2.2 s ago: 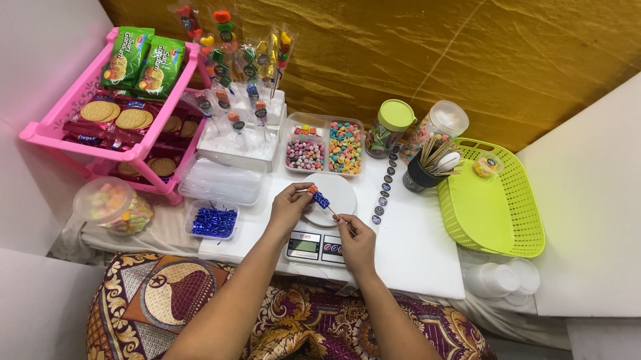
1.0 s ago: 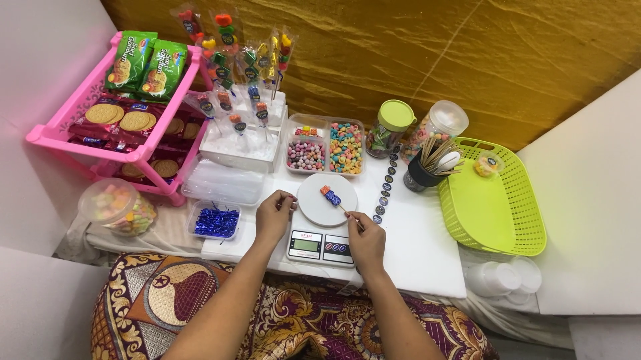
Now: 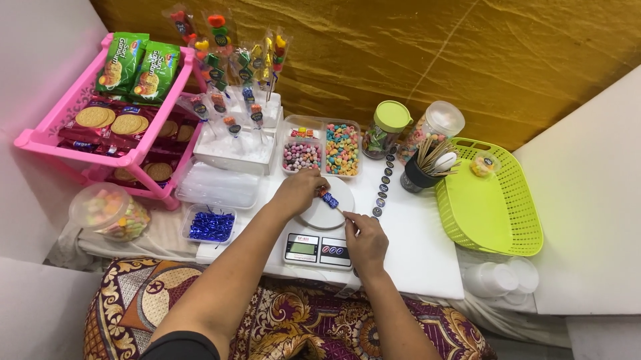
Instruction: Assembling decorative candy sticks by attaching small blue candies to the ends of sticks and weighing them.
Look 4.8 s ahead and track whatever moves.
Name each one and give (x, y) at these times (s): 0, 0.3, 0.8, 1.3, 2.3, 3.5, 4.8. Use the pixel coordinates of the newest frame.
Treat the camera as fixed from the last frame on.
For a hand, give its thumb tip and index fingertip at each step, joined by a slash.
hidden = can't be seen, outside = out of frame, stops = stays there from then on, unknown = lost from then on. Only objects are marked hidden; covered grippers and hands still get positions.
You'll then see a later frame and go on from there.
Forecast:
small clear plastic bag: hidden hidden hidden hidden hidden (307, 211) (293, 217)
left hand: (314, 194)/(324, 187) (316, 189)/(326, 187) (313, 193)/(324, 186) (302, 202)/(317, 194) (275, 188)/(270, 185) (303, 225)/(316, 224) (300, 207)/(296, 213)
right hand: (351, 221)/(345, 215) (349, 221)/(344, 217) (349, 221)/(346, 214) (339, 221)/(334, 209) (315, 235)/(310, 245) (322, 230)/(313, 225) (332, 220)/(327, 231)

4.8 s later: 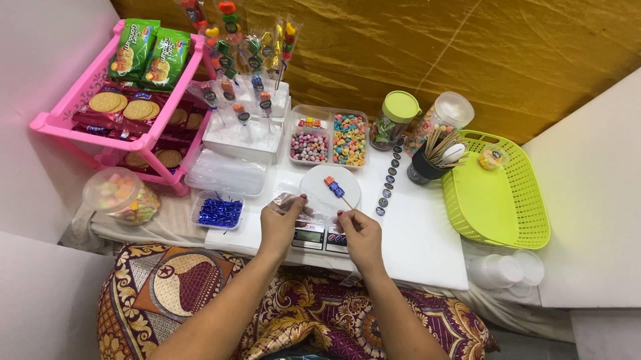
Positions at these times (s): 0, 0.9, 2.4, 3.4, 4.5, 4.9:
orange and blue candy skewer: (338, 190) (339, 191) (316, 202) (308, 204) (320, 210) (319, 210)
small clear plastic bag: (301, 208) (281, 205) (323, 206) (319, 207) (325, 213) (325, 214)
left hand: (307, 198)/(303, 204) (287, 194)/(280, 204) (315, 208)/(309, 200) (322, 208)/(314, 207) (338, 215)/(327, 219) (331, 218)/(324, 218)
right hand: (339, 211)/(334, 222) (367, 218)/(364, 214) (356, 216)/(352, 209) (355, 215)/(348, 212) (348, 212)/(343, 207) (342, 217)/(341, 211)

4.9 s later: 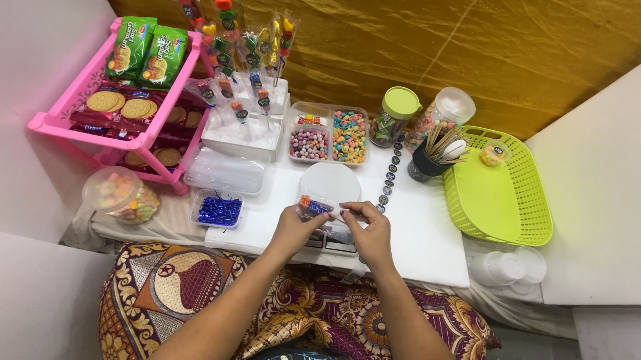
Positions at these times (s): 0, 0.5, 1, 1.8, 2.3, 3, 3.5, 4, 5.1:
orange and blue candy skewer: (317, 207) (314, 206) (313, 203) (314, 202) (336, 191) (330, 193) (326, 196) (328, 201) (332, 200)
small clear plastic bag: (324, 211) (320, 210) (316, 206) (317, 205) (334, 195) (330, 194) (326, 196) (328, 200) (331, 197)
left hand: (330, 215)/(323, 215) (331, 216)/(322, 216) (326, 212)/(316, 211) (328, 212)/(321, 207) (338, 216)/(327, 189) (334, 212)/(328, 207) (334, 215)/(327, 210) (307, 194)/(317, 193) (288, 191)/(299, 196)
right hand: (341, 214)/(340, 208) (341, 216)/(338, 207) (332, 218)/(330, 215) (332, 218)/(331, 218) (342, 214)/(339, 214) (339, 215)/(335, 209) (334, 219)/(333, 210) (348, 213)/(340, 208) (353, 209)/(346, 205)

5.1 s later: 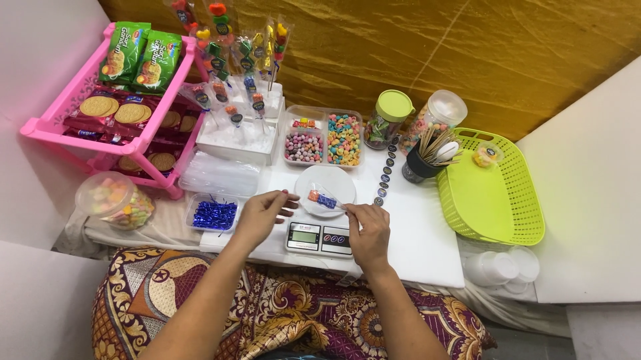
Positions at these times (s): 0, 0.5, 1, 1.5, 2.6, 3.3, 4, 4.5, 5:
orange and blue candy skewer: (327, 202) (331, 200) (330, 200) (329, 201) (316, 209) (319, 206) (323, 202) (319, 204) (309, 217)
small clear plastic bag: (327, 199) (330, 198) (329, 198) (328, 199) (315, 207) (318, 204) (321, 201) (318, 203) (308, 217)
blue twist tie: hidden hidden (212, 204) (207, 191) hidden (333, 216) (338, 218) (336, 219) (328, 225)
left hand: (284, 193)/(295, 197) (211, 216)/(214, 208) (205, 210)/(208, 208) (199, 205)/(205, 197) (331, 220)/(323, 213) (332, 220)/(325, 212) (336, 233)/(334, 222) (332, 227)/(335, 229) (318, 216)/(320, 217)
right hand: (349, 210)/(342, 207) (352, 208)/(346, 205) (350, 209)/(345, 206) (350, 210)/(344, 207) (337, 219)/(332, 208) (337, 218)/(333, 210) (343, 216)/(339, 212) (340, 220)/(334, 214) (331, 223)/(324, 222)

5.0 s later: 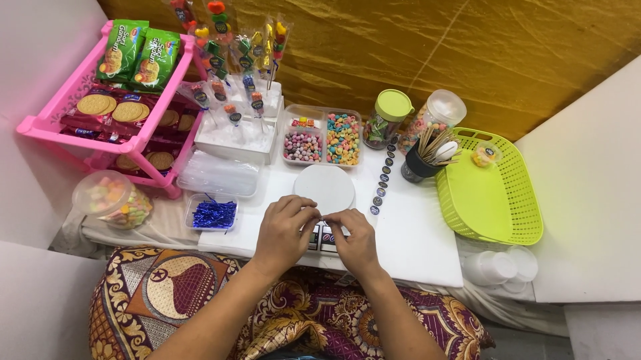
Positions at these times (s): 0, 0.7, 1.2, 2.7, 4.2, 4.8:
orange and blue candy skewer: (307, 216) (292, 238) (314, 212) (320, 203) (316, 202) (309, 207)
small clear plastic bag: (306, 216) (290, 240) (312, 212) (317, 203) (314, 201) (306, 206)
blue twist tie: (326, 224) (314, 233) (331, 223) (332, 216) (326, 216) (324, 220)
left hand: (316, 214)/(318, 216) (314, 228)/(313, 228) (327, 218)/(328, 223) (331, 217)/(333, 219) (321, 219)/(323, 216) (318, 219)/(322, 221)
right hand: (329, 221)/(322, 221) (324, 234)/(317, 236) (341, 221)/(334, 219) (344, 215)/(334, 211) (331, 220)/(328, 210) (333, 221)/(324, 216)

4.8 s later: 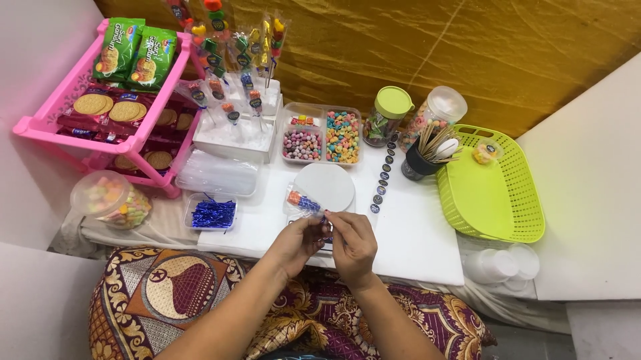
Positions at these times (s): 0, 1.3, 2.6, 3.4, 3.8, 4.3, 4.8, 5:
orange and blue candy skewer: (309, 205) (314, 201) (308, 197) (317, 202) (328, 208) (334, 210) (336, 209) (329, 201)
small clear plastic bag: (306, 204) (311, 200) (306, 196) (317, 202) (328, 207) (334, 209) (335, 208) (329, 201)
left hand: (319, 217)/(322, 220) (328, 216)/(327, 219) (322, 226)/(307, 201) (318, 235)/(317, 217) (321, 241)/(319, 217) (323, 242)/(309, 238) (324, 232)/(322, 228) (320, 222)/(322, 221)
right hand: (334, 219)/(324, 215) (338, 216)/(327, 212) (325, 221)/(321, 218) (325, 218)/(325, 215) (327, 218)/(330, 213) (330, 218)/(337, 213) (332, 217)/(340, 210) (327, 218)/(333, 209)

